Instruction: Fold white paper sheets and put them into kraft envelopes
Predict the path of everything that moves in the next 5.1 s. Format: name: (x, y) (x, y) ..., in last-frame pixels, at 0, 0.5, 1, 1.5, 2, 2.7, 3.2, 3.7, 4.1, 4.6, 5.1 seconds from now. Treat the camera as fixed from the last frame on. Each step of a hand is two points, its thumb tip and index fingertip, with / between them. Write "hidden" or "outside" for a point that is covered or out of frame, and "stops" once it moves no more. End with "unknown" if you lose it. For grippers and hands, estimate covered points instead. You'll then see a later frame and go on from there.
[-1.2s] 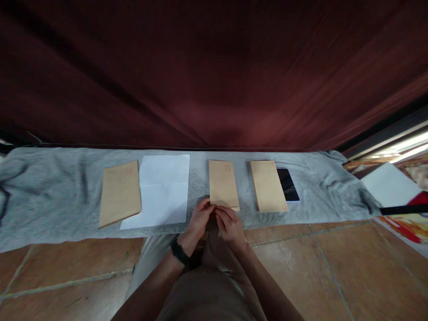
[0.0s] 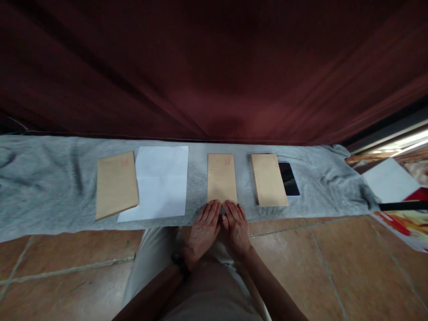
left hand: (216, 222)/(220, 206) (220, 221)/(223, 206) (219, 221)/(217, 204) (218, 222)/(213, 205) (218, 221)/(219, 205) (219, 220)/(220, 204) (217, 223)/(214, 205) (218, 221)/(225, 203) (220, 224)/(225, 203) (217, 223)/(213, 202) (211, 206)/(209, 190)
right hand: (225, 218)/(223, 204) (226, 214)/(223, 203) (231, 215)/(229, 202) (234, 215)/(233, 202) (221, 216)/(222, 201) (220, 218)/(221, 203) (229, 218)/(230, 203) (224, 218)/(224, 203) (228, 218)/(228, 203) (232, 218)/(233, 203) (233, 215)/(233, 202)

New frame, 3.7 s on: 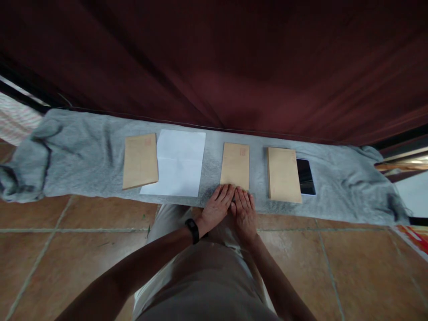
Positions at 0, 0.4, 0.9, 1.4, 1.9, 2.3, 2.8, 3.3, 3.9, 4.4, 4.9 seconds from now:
left hand: (227, 207)/(236, 191) (229, 210)/(236, 191) (227, 208)/(225, 189) (222, 192)/(222, 176) (223, 188)/(222, 178) (226, 188)/(223, 187) (231, 189)/(226, 187) (232, 187)/(226, 187) unknown
right hand: (234, 205)/(235, 190) (238, 205)/(239, 191) (242, 205)/(244, 192) (243, 203)/(244, 191) (243, 202)/(242, 189) (233, 200)/(231, 188) (233, 201)/(230, 187) (227, 198)/(229, 186) (231, 201)/(229, 188) (237, 203)/(239, 189) (229, 202)/(230, 188)

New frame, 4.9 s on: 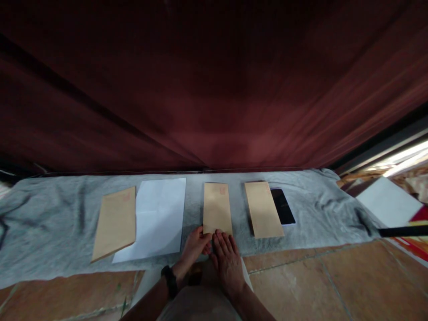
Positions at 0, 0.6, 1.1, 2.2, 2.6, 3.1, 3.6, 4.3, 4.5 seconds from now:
left hand: (213, 235)/(210, 236) (214, 233)/(211, 235) (211, 235)/(212, 235) (203, 239)/(206, 237) (215, 255)/(219, 238) (214, 255)/(216, 237) (214, 255)/(218, 236) (210, 255)/(210, 236) (210, 255)/(210, 237)
right hand: (214, 253)/(213, 236) (215, 254)/(217, 237) (214, 253)/(213, 237) (219, 251)/(219, 234) (225, 251)/(224, 235) (222, 252)/(221, 235) (222, 252)/(221, 234) (225, 251)/(224, 234) (218, 254)/(216, 237)

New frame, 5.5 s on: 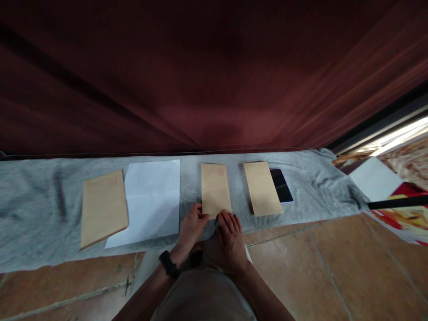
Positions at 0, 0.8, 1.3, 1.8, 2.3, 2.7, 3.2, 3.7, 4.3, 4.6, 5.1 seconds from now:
kraft envelope: (215, 190) (216, 181) (217, 194) (217, 193) (217, 193) (220, 190) (242, 185) (261, 185) stops
left hand: (207, 215)/(205, 208) (226, 218)/(226, 218) (219, 221)/(215, 225) (212, 216)/(206, 223) (212, 218)/(207, 225) (212, 216)/(212, 213) (236, 211)/(235, 207) (254, 209)/(253, 206) (255, 209)/(254, 204) (256, 209)/(252, 203) (256, 210)/(252, 201)
right hand: (221, 230)/(218, 216) (237, 207)/(231, 209) (232, 213)/(236, 222) (231, 213)/(233, 218) (231, 213)/(231, 216) (235, 215)/(235, 216) (261, 207)/(258, 202) (280, 207)/(277, 203) stops

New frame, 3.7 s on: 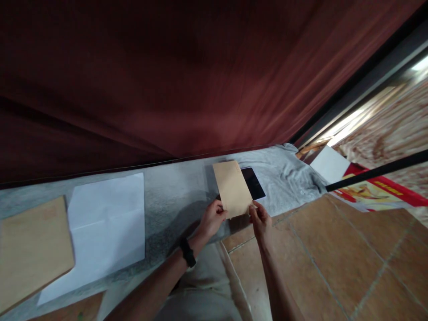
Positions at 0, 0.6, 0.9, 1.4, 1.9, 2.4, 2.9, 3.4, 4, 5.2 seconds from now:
white paper sheet: (104, 229) (104, 229) (104, 229) (104, 229) (104, 229) (104, 229) (104, 229) (152, 214) (166, 210) (166, 209)
left hand: (227, 213)/(226, 211) (230, 213)/(228, 208) (230, 213)/(226, 208) (230, 214)/(226, 205) (207, 219)/(207, 211) (148, 251)/(128, 241) (123, 257)/(131, 246) (173, 246)/(181, 234) (144, 235)/(140, 223) (161, 219)/(148, 204)
right hand: (252, 207)/(251, 203) (254, 206)/(254, 202) (254, 207)/(253, 204) (254, 207)/(251, 203) (262, 211)/(260, 206) (192, 233)/(188, 227) (160, 226)/(158, 224) (176, 213)/(176, 212) (190, 205)/(190, 198) (180, 210)/(182, 194)

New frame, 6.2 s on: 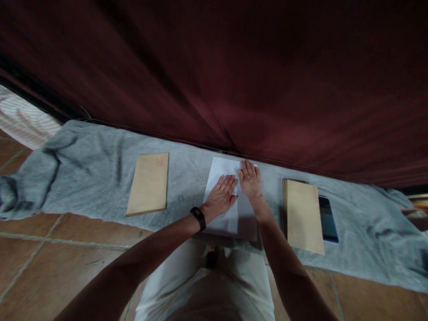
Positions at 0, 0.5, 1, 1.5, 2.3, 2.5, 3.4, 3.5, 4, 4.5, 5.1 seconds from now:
white paper sheet: (231, 196) (230, 196) (231, 196) (231, 197) (232, 196) (231, 201) (233, 191) (233, 189) (233, 186) (233, 184) (233, 182)
left hand: (236, 197)/(237, 182) (232, 196)/(237, 182) (223, 190)/(223, 175) (213, 216)/(219, 200) (216, 230)/(230, 223) (213, 235)/(223, 231) (210, 195)/(209, 198) (211, 191)/(209, 195) (212, 185)/(208, 187) (214, 178)/(210, 181) (216, 171)/(212, 173)
right hand: (241, 171)/(242, 163) (238, 206)/(241, 192) (239, 222)/(244, 206) (245, 231)/(247, 215) (243, 240)/(237, 225) (248, 242)/(241, 233) (256, 207)/(253, 211) (255, 203)/(253, 206) (254, 195)/(255, 199) (254, 188)/(256, 191) (255, 182)/(257, 187)

